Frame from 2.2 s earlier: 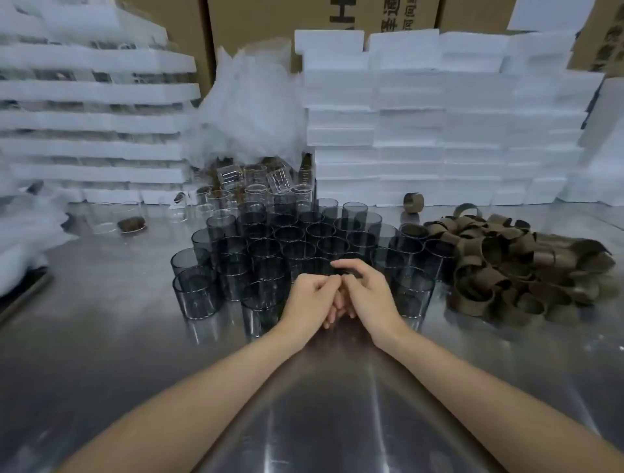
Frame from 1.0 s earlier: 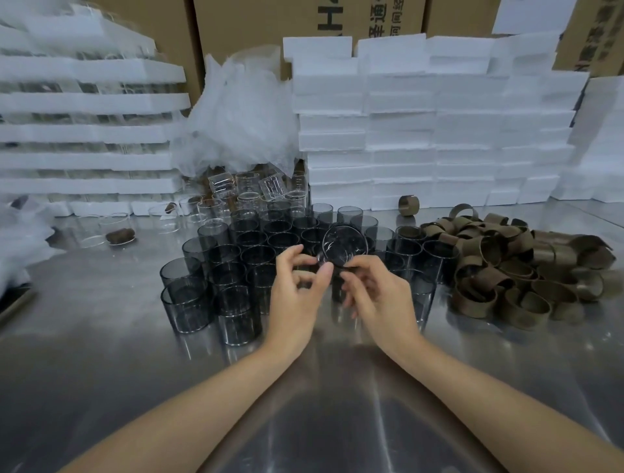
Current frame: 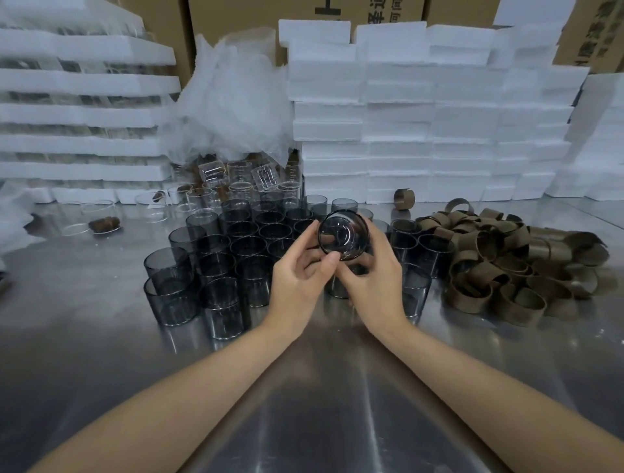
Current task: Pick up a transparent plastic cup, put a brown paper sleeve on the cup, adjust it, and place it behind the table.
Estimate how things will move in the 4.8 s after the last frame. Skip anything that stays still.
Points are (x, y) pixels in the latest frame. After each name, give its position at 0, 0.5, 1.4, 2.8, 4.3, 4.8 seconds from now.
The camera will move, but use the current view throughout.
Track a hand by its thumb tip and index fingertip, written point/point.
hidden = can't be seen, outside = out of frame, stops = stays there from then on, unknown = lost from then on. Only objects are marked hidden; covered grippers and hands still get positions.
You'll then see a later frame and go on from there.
smoky transparent cup: (343, 235) (348, 227) (346, 240) (338, 258) (349, 248) (344, 239)
left hand: (336, 255)/(319, 227) (319, 242)/(323, 217) (341, 256)/(326, 214) (320, 240)/(330, 231) (341, 257)/(334, 221) (322, 252)/(324, 219)
right hand: (327, 254)/(352, 214) (333, 254)/(366, 214) (368, 236)/(315, 250) (329, 287)/(341, 230) (334, 277)/(355, 231) (343, 253)/(349, 222)

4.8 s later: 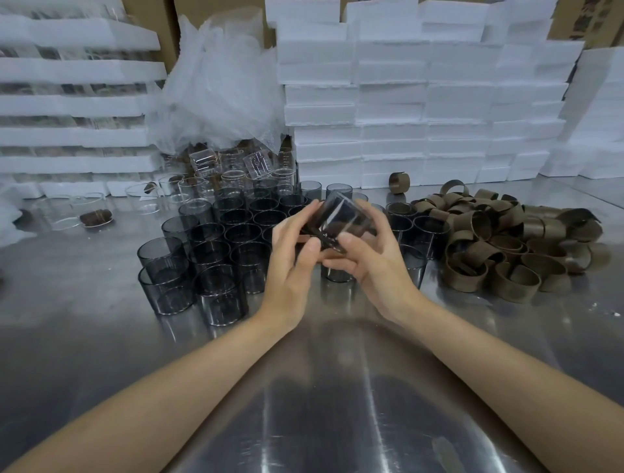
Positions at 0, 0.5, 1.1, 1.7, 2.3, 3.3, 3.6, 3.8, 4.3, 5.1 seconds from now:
smoky transparent cup: (338, 221) (329, 236) (322, 247) (320, 248) (325, 249) (328, 242) (327, 235) (322, 235) (318, 232) (314, 228)
left hand: (316, 234)/(318, 202) (342, 245)/(327, 204) (314, 227)/(318, 221) (348, 248)/(318, 221) (297, 220)/(320, 219) (351, 252)/(322, 206) (327, 235)/(336, 229) (319, 231)/(328, 221) (336, 235)/(312, 206) (316, 223)/(300, 198)
right hand: (338, 235)/(344, 205) (344, 222)/(313, 248) (334, 228)/(320, 263) (334, 229)/(304, 255) (339, 225)/(326, 257) (323, 267)/(339, 236) (318, 264)/(331, 213) (313, 268)/(327, 201) (333, 235)/(329, 211) (320, 253)/(333, 200)

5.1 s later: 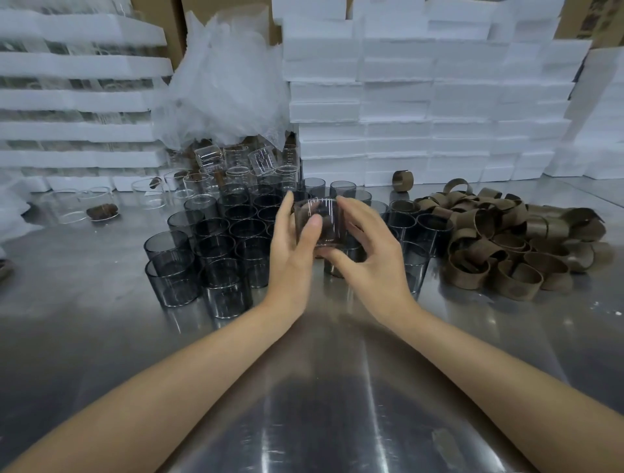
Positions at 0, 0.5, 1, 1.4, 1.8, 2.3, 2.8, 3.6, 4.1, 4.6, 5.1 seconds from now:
smoky transparent cup: (319, 223) (323, 224) (324, 217) (322, 221) (322, 222) (328, 220) (332, 216) (334, 218) stops
brown paper sleeve: (477, 223) (477, 223) (477, 223) (480, 218) (474, 184) (347, 191) (344, 207) (346, 219) (361, 217) (349, 228) (334, 222)
left hand: (320, 218)/(305, 194) (293, 202)/(312, 194) (315, 222)/(305, 207) (311, 224)/(306, 212) (313, 224)/(289, 193) (321, 232)/(309, 200) (321, 228)/(310, 199) (329, 230)/(317, 206) (328, 232)/(317, 203) (326, 232)/(317, 200) (342, 234)/(313, 194)
right hand: (324, 248)/(338, 195) (319, 243)/(334, 195) (417, 189)/(409, 175) (454, 215)/(467, 227) (470, 195)/(461, 189) (357, 218)/(338, 209) (342, 226)/(338, 217) (352, 217)/(346, 216) (378, 205)/(387, 191) (366, 215)/(352, 207) (359, 220)/(353, 199)

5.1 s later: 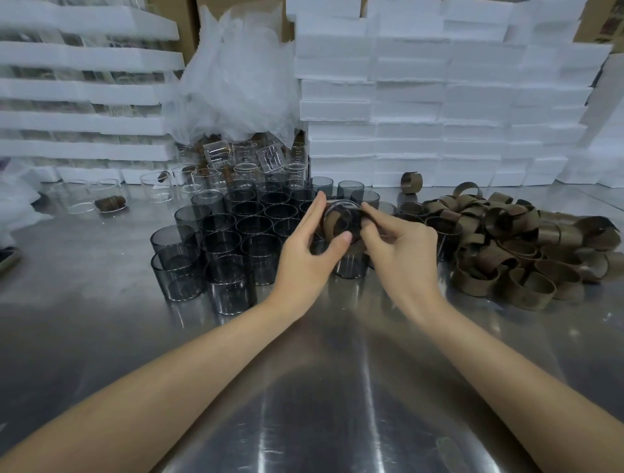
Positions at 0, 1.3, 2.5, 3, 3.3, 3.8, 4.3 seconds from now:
smoky transparent cup: (342, 221) (348, 224) (354, 225) (355, 224) (346, 213) (355, 210) (348, 230)
brown paper sleeve: (343, 222) (349, 238) (356, 237) (356, 236) (343, 227) (355, 210) (348, 234)
left hand: (349, 234)/(322, 193) (332, 238)/(329, 197) (346, 215)/(364, 222) (343, 216)/(363, 222) (324, 199)/(350, 206) (357, 233)/(338, 182) (335, 255)/(340, 194)
right hand: (367, 220)/(362, 199) (369, 228)/(360, 204) (377, 199)/(344, 215) (379, 201)/(343, 213) (367, 203)/(345, 200) (373, 211)/(362, 204) (371, 253)/(351, 199)

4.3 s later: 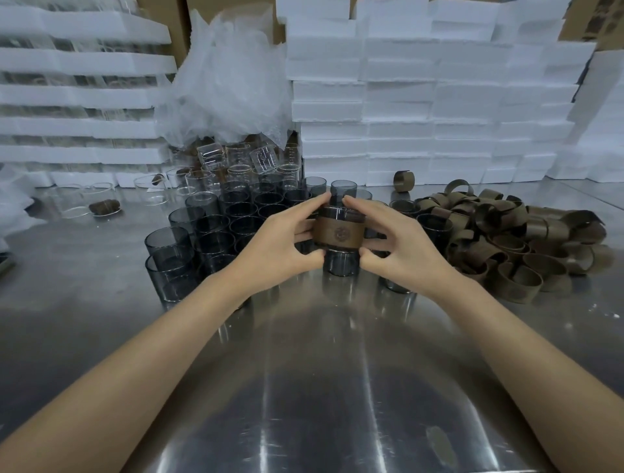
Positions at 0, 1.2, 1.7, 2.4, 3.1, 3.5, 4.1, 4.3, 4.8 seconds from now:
brown paper sleeve: (339, 232) (338, 236) (338, 218) (337, 229) (338, 228) (339, 228) (337, 225) (337, 222) (341, 227)
left hand: (327, 253)/(331, 193) (315, 256)/(336, 213) (333, 242)/(320, 202) (333, 253)/(316, 219) (335, 251)/(319, 216) (335, 251)/(319, 216) (334, 253)/(314, 219) (334, 249)/(315, 214) (338, 254)/(321, 218)
right hand: (362, 250)/(342, 197) (363, 256)/(345, 207) (346, 254)/(356, 209) (345, 257)/(359, 217) (348, 258)/(361, 217) (349, 257)/(362, 217) (353, 245)/(357, 215) (347, 259)/(357, 214) (348, 255)/(368, 218)

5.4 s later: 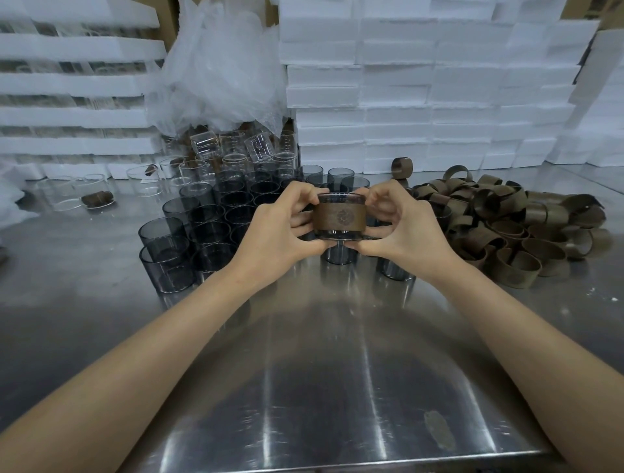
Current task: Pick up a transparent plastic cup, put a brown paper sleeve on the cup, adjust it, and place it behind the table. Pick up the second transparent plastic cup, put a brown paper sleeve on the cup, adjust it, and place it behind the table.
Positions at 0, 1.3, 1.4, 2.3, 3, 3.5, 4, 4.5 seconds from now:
smoky transparent cup: (339, 216) (339, 209) (338, 212) (333, 216) (387, 159) (377, 172) (386, 167) (386, 167)
brown paper sleeve: (339, 216) (339, 211) (338, 214) (333, 219) (386, 165) (377, 178) (386, 172) (386, 172)
left hand: (334, 242)/(318, 207) (336, 238)/(315, 202) (337, 239)/(323, 189) (327, 242)/(333, 191) (385, 162)/(378, 153) (368, 169)/(369, 162) (336, 147)/(348, 149) (323, 244)/(331, 231)
right hand: (345, 242)/(367, 206) (353, 235)/(363, 197) (360, 230)/(358, 185) (355, 218)/(345, 183) (396, 157)/(397, 151) (383, 166)/(386, 164) (382, 132)/(378, 133) (346, 246)/(343, 221)

